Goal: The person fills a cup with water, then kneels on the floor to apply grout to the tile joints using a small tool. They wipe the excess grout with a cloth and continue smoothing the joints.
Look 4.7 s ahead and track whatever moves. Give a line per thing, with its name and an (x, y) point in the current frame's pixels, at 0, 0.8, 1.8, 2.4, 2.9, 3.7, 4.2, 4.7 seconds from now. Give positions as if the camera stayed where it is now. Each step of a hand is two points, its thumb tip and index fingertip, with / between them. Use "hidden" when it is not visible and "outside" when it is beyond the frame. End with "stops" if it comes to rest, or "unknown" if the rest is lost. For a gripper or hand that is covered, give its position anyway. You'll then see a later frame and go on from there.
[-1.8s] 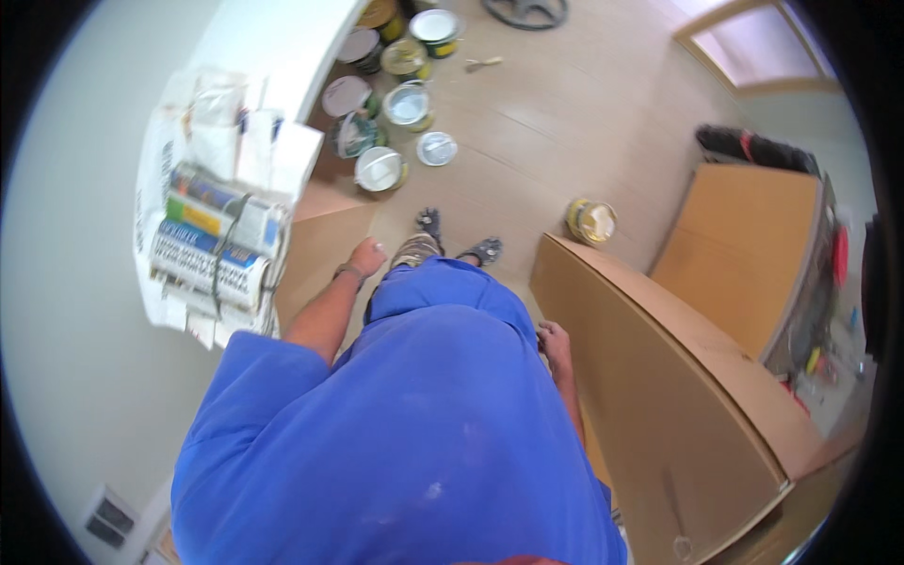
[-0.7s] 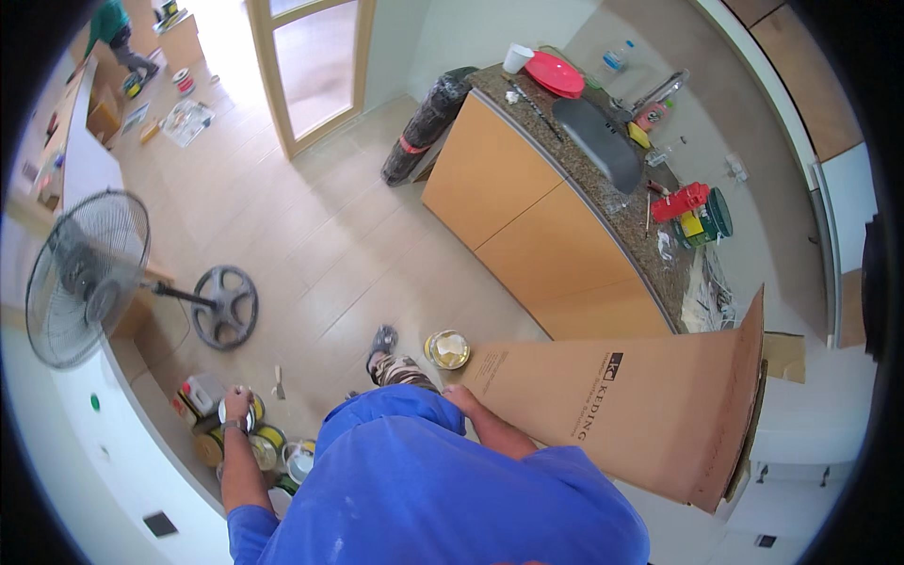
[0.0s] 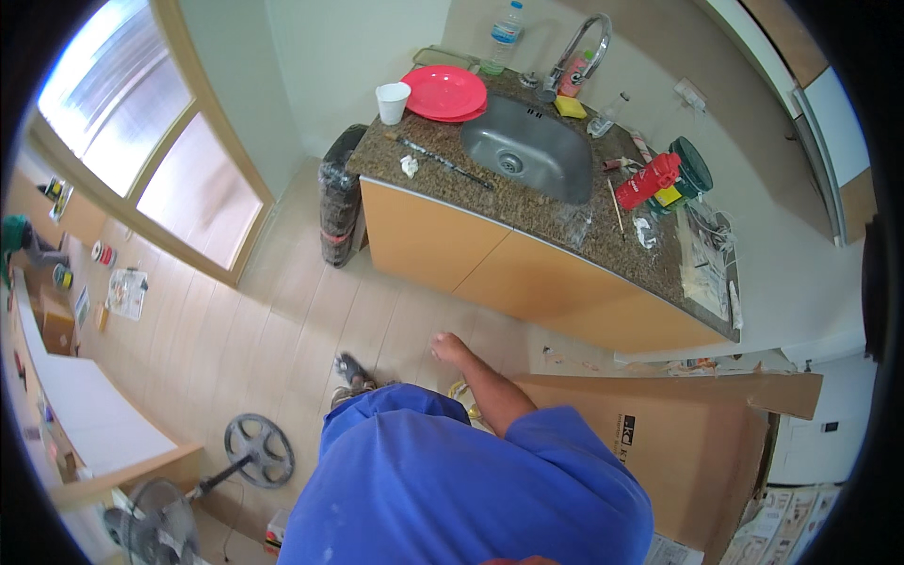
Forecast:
white plastic cup: (393, 102) (393, 102) (393, 102) (393, 102) (391, 97) (546, 109) (560, 104) (568, 104)
left hand: (310, 472)/(313, 477) (352, 150)/(345, 138) (381, 148)/(369, 134) (384, 147)/(362, 136) (391, 120)/(380, 111) (539, 137)/(533, 113) (553, 128)/(549, 102) (562, 128)/(557, 105)
right hand: (432, 344)/(434, 351) (455, 308)/(451, 318) (558, 139)/(555, 137) (525, 168)/(524, 169) (544, 191)/(543, 191) (573, 97)/(579, 91) (558, 83)/(558, 83) (556, 88)/(555, 87)

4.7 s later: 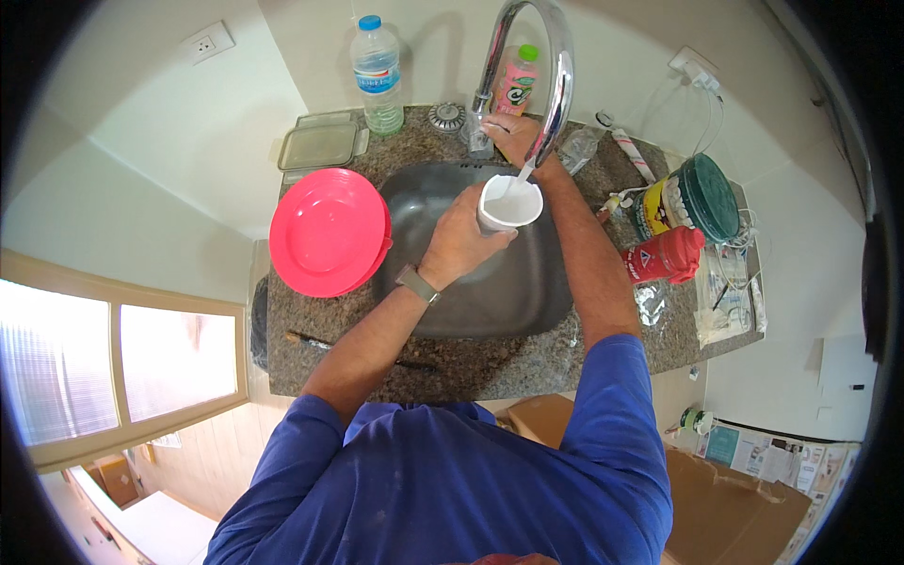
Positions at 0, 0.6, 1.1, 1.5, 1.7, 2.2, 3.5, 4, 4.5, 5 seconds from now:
white plastic cup: (508, 205) (507, 205) (506, 204) (506, 204) (501, 205) (482, 260) (459, 521) outside outside outside
chrome faucet handle: (480, 133) (481, 134) (479, 133) (481, 133) (476, 135) (479, 132) (495, 154) (495, 154) (495, 154) hidden
right hand: (483, 130)/(483, 122) (482, 128)/(481, 121) (479, 122)/(479, 118) (481, 123)/(482, 118) (477, 123)/(478, 120) (471, 118)/(475, 113) (415, 518)/(411, 514) (431, 563)/(429, 559) outside outside

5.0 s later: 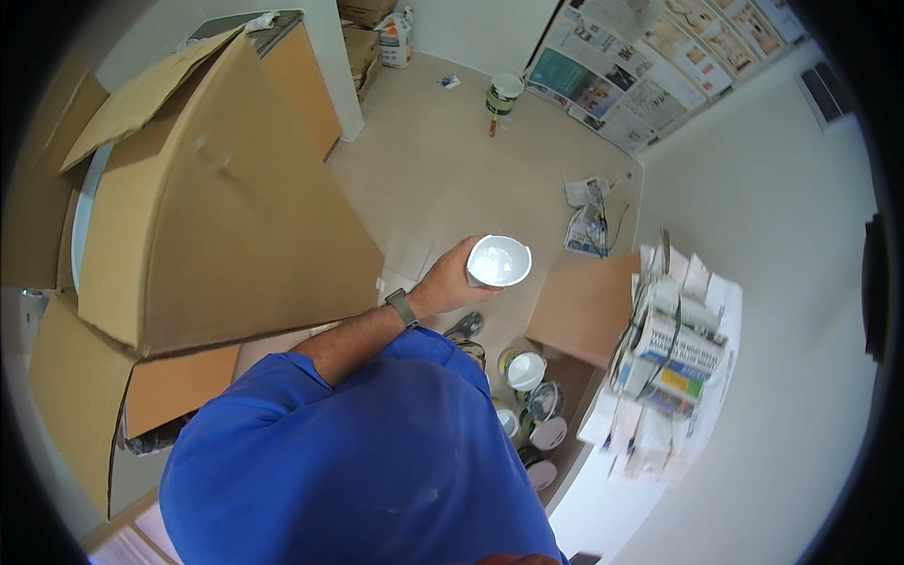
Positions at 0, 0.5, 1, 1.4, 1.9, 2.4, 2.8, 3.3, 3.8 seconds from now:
white plastic cup: (497, 263) (479, 164) (460, 99) (435, 71) (395, 83) (356, 99) (340, 107) (376, 144) (374, 142)
white cloth rag: (263, 21) (263, 21) (263, 21) (263, 21) (263, 21) (248, 27) (283, 22) (347, 168) (365, 175)
metal putty scraper: (318, 221) (318, 221) (318, 221) (318, 221) (318, 221) (318, 221) (318, 221) (318, 221) (343, 188)
left hand: (497, 292)/(492, 239) (496, 183)/(469, 151) (477, 108)/(450, 90) (448, 82)/(415, 69) (410, 84)/(373, 84) (372, 93)/(338, 106) (350, 95)/(323, 118) (380, 132)/(366, 158) (381, 132)/(365, 151)
right hand: (514, 408)/(509, 411) (574, 269)/(570, 273) (558, 217)/(556, 222) (556, 170)/(559, 175) (446, 80)/(448, 84) (271, 23)/(264, 15) outside/(289, 7) (332, 178)/(325, 179) (348, 177)/(352, 174)

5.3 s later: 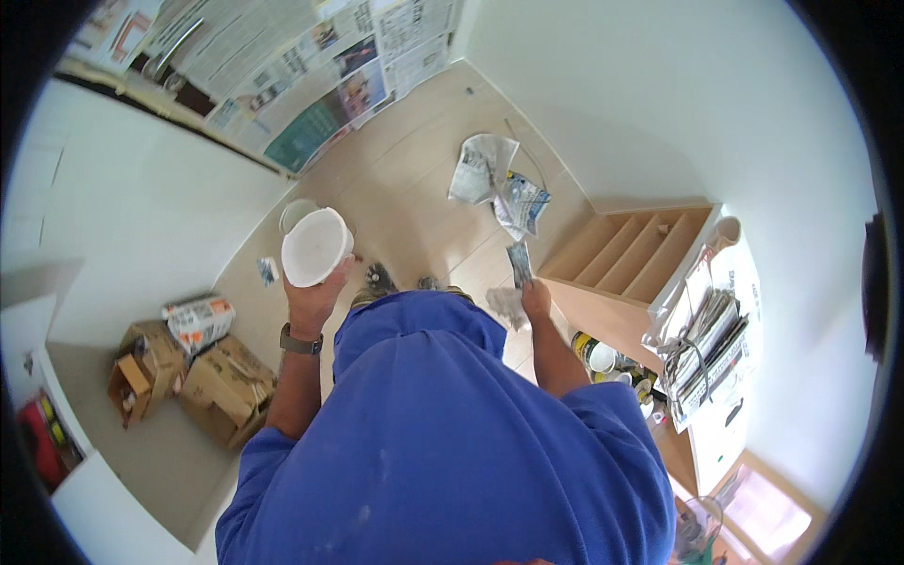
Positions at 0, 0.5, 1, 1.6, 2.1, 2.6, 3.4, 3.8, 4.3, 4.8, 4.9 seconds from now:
white plastic cup: (316, 247) (404, 105) (468, 59) (500, 57) (459, 98) (449, 109) (444, 104) (442, 106) (485, 92) (561, 99) (573, 99)
white cloth rag: (506, 305) (495, 314) (505, 269) (477, 231) stops
metal putty scraper: (520, 263) (518, 288) (525, 255) (498, 228) (496, 234) (511, 198) (494, 212) (484, 221) (460, 257) (421, 317) (423, 312)
crumpled newspaper sheet: (497, 184) (497, 184) (497, 184) (497, 184) (497, 184) (497, 184) (489, 178) (483, 169) (519, 224) (492, 284) (491, 280)
yellow and black utility knife: (511, 175) (511, 175) (511, 175) (511, 175) (511, 175) (511, 175) hidden hidden (512, 275) (460, 343) (459, 341)
left hand: (344, 265)/(321, 236) (421, 131)/(414, 99) (477, 84)/(478, 63) (499, 72)/(505, 51) (460, 113)/(461, 99) (447, 122)/(455, 104) (443, 118)/(450, 106) (442, 119)/(446, 100) (476, 104)/(494, 88) (552, 110)/(569, 99) (562, 109)/(581, 97)
right hand: (524, 283)/(527, 286) (518, 305)/(516, 310) (524, 279)/(522, 285) (494, 242)/(491, 247) (495, 242)/(495, 247) (513, 205)/(514, 203) (507, 192)/(511, 192) (499, 214)/(501, 219) (485, 284)/(489, 301) (437, 337)/(427, 349) (438, 333)/(427, 345)

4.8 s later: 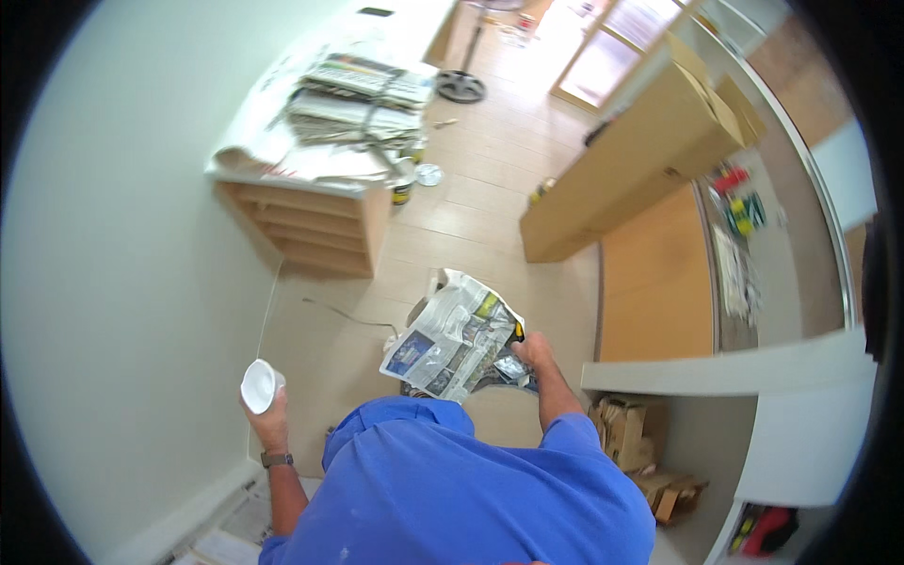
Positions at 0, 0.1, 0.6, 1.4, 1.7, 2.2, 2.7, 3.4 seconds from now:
white plastic cup: (261, 386) (250, 373) (256, 268) (214, 179) (266, 159) (298, 150) (318, 194) (509, 231)
metal putty scraper: (510, 369) (506, 371) (509, 393) hidden hidden hidden (416, 430) hidden
crumpled newspaper sheet: (455, 336) (453, 339) (478, 349) (528, 366) (523, 376) (486, 401) (442, 402) (483, 413)
yellow and black utility knife: (518, 332) (517, 335) (528, 363) (529, 401) (520, 417) (472, 443) (450, 425) (480, 439)
left hand: (281, 388)/(253, 377) (269, 379)/(240, 366) (276, 281)/(256, 265) (236, 185)/(218, 181) (282, 171)/(264, 161) (312, 164)/(295, 151) (324, 211)/(316, 188) (501, 250)/(504, 224)
right hand: (517, 347)/(527, 347) (514, 349)/(524, 349) (520, 373)/(534, 377) (519, 407)/(529, 415) (502, 421)/(513, 434) (456, 442)/(462, 453) (437, 424)/(442, 435) (467, 433)/(470, 446)

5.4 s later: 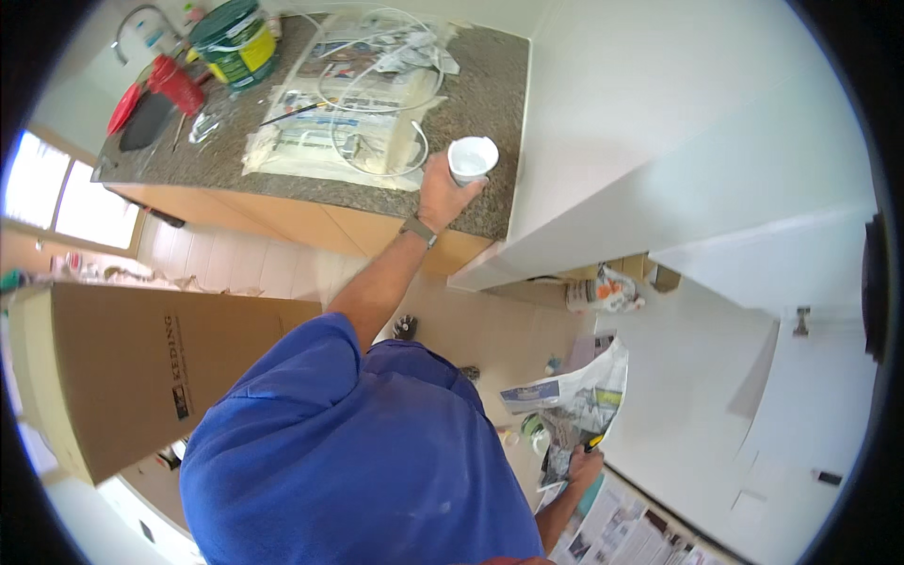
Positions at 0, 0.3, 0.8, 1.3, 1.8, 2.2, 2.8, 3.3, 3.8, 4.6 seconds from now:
white plastic cup: (472, 160) (488, 178) (488, 178) (488, 178) (488, 178) (488, 178) (488, 178) (488, 178) (488, 178) hidden
metal putty scraper: hidden (541, 463) (513, 488) (492, 486) (478, 487) (494, 509) (473, 513) (434, 504) (462, 504) (498, 542)
crumpled newspaper sheet: (576, 403) (559, 387) (475, 437) (476, 476) (468, 475) (465, 454) (298, 63) (439, 65) (557, 250) hidden
yellow and black utility knife: (593, 442) (582, 439) (540, 447) (519, 440) (504, 445) (535, 504) (507, 524) (464, 524) (488, 529) (506, 556)
left hand: (485, 184)/(465, 155) (463, 199)/(445, 165) (528, 447)/(558, 430) (517, 457)/(518, 442) (501, 450)/(505, 440) (439, 392)/(438, 376) unknown
right hand: (581, 446)/(590, 451) (569, 446)/(579, 449) (535, 461)/(547, 455) (517, 462)/(525, 456) (510, 463)/(514, 454) (523, 501)/(528, 502) (498, 513)/(495, 514) (463, 511)/(461, 513) (489, 517)/(487, 517) (513, 549)/(514, 551)

